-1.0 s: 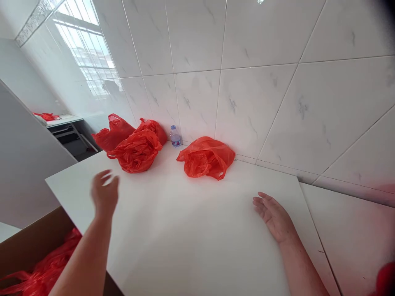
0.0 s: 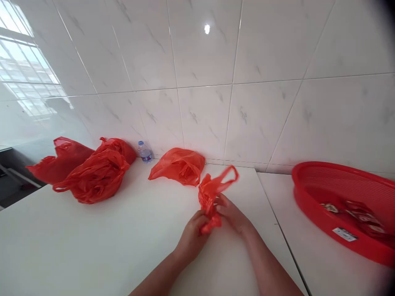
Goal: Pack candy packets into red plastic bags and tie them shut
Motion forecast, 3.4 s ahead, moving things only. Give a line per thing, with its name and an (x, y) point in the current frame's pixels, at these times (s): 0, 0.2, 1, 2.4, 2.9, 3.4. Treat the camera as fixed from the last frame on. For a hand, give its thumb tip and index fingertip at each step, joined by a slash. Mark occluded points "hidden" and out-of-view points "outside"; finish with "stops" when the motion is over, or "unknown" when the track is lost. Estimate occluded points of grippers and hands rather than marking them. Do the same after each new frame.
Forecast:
red plastic bag: (211, 200) (221, 206) (210, 248) (204, 242) (215, 245) (221, 244)
left hand: (211, 228)/(215, 230) (218, 245)/(223, 241) (195, 222)/(197, 206) unknown
right hand: (216, 206)/(211, 199) (223, 199)/(222, 202) (215, 221)/(217, 222) (245, 266)/(225, 248) (224, 243)/(223, 235) (243, 240)/(233, 225)

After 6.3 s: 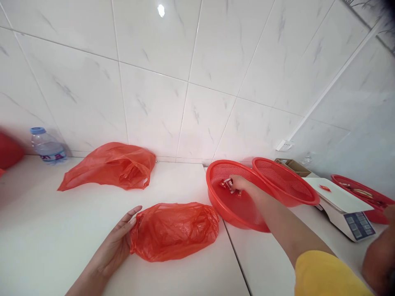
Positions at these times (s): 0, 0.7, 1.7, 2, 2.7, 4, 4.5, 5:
red plastic bag: (175, 231) (176, 231) (176, 231) (176, 230) (169, 234) (174, 233) (173, 241) (174, 221)
bunch of red candy packets: (231, 185) (216, 174) (167, 230) (167, 230) (167, 230) hidden (151, 231) (155, 221)
small orange-red candy packet: (245, 194) (245, 194) (236, 180) (233, 176) (175, 230) hidden hidden hidden
left hand: (139, 220)/(141, 206) (138, 219)/(140, 208) (138, 220)/(141, 209) (137, 220)/(141, 208) (136, 221)/(139, 210) (141, 188)/(143, 179) (108, 238)/(114, 226) (129, 251)/(127, 220)
right hand: (228, 186)/(229, 185) (216, 179)/(215, 179) unknown

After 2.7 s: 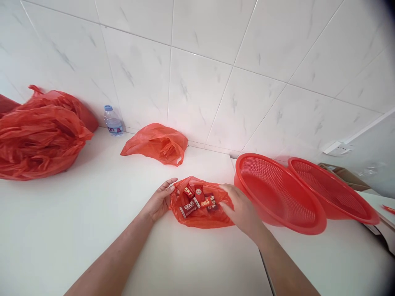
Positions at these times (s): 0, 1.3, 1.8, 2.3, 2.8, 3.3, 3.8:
red plastic bag: (201, 204) (212, 201) (210, 206) (205, 195) (201, 186) (211, 199) (204, 206)
bunch of red candy packets: (194, 202) hidden (190, 196) (188, 192) hidden hidden hidden
left hand: (175, 187)/(177, 180) (190, 158)/(190, 152) (168, 189)/(170, 182) (172, 206)/(169, 185) (186, 178)/(183, 180) (189, 178)/(182, 175) (183, 183)/(192, 181)
right hand: (225, 201)/(218, 186) (259, 210)/(261, 205) (257, 225)/(258, 229) (257, 228)/(253, 230) (231, 202)/(235, 187) (240, 198)/(242, 186) (228, 197)/(226, 178)

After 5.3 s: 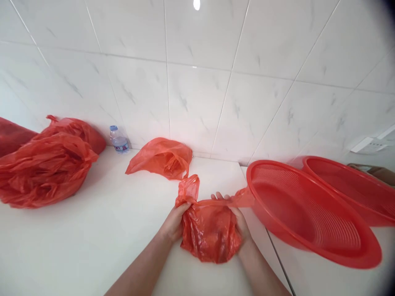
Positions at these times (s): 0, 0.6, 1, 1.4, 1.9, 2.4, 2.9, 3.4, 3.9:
red plastic bag: (210, 230) (209, 231) (207, 236) (207, 242) (207, 243) (205, 241) (207, 239) (207, 222) (206, 212)
left hand: (193, 202)/(197, 202) (191, 199)/(189, 203) (190, 196)/(193, 207) (206, 211)/(205, 210) (208, 213)/(206, 196) (202, 205)/(199, 200) (204, 211)/(203, 210) (189, 201)/(190, 203) (180, 193)/(181, 196)

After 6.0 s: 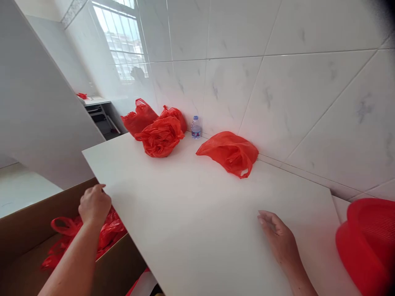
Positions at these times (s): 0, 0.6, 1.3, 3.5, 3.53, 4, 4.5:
translucent red plastic bag: (230, 153) (232, 150) (258, 172) (221, 148) stops
red plastic bag: hidden hidden hidden (244, 209) (242, 209) (271, 210) (256, 204)
small crumpled red plastic bag: hidden hidden hidden (245, 167) (245, 167) (272, 176) (272, 176)
left hand: (112, 185)/(113, 178) (234, 160)/(232, 151) (236, 203)/(243, 205) (233, 176)/(227, 170) (233, 176)/(227, 170) (237, 177)/(233, 166) (248, 192)/(246, 182)
right hand: (261, 219)/(259, 214) (265, 218)/(260, 213) (261, 217)/(273, 200) (273, 230)/(275, 210) (267, 233)/(274, 210) (280, 236)/(275, 235) (272, 233)/(273, 240)

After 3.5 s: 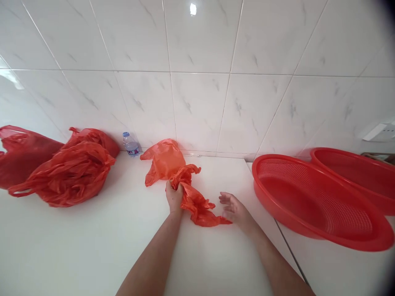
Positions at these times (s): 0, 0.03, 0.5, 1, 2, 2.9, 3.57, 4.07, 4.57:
red plastic bag: (201, 207) (199, 208) (217, 196) (207, 198) (217, 200) (228, 195) (210, 217) (210, 234) hidden
small crumpled red plastic bag: (185, 173) (185, 174) (199, 174) stops
left hand: (183, 183)/(177, 179) (183, 183)/(177, 179) (184, 183)/(179, 174) (199, 191)/(195, 182) (189, 188)/(190, 185) (208, 207)/(203, 210) (161, 196)/(161, 196) (174, 244)/(175, 239) (233, 278)/(243, 289)
right hand: (222, 212)/(220, 195) (219, 218)/(219, 195) (228, 213)/(226, 214) (223, 215)/(225, 220) (253, 199)/(253, 200) (239, 215)/(235, 203) (235, 233)/(229, 232) (216, 223)/(216, 215) unknown

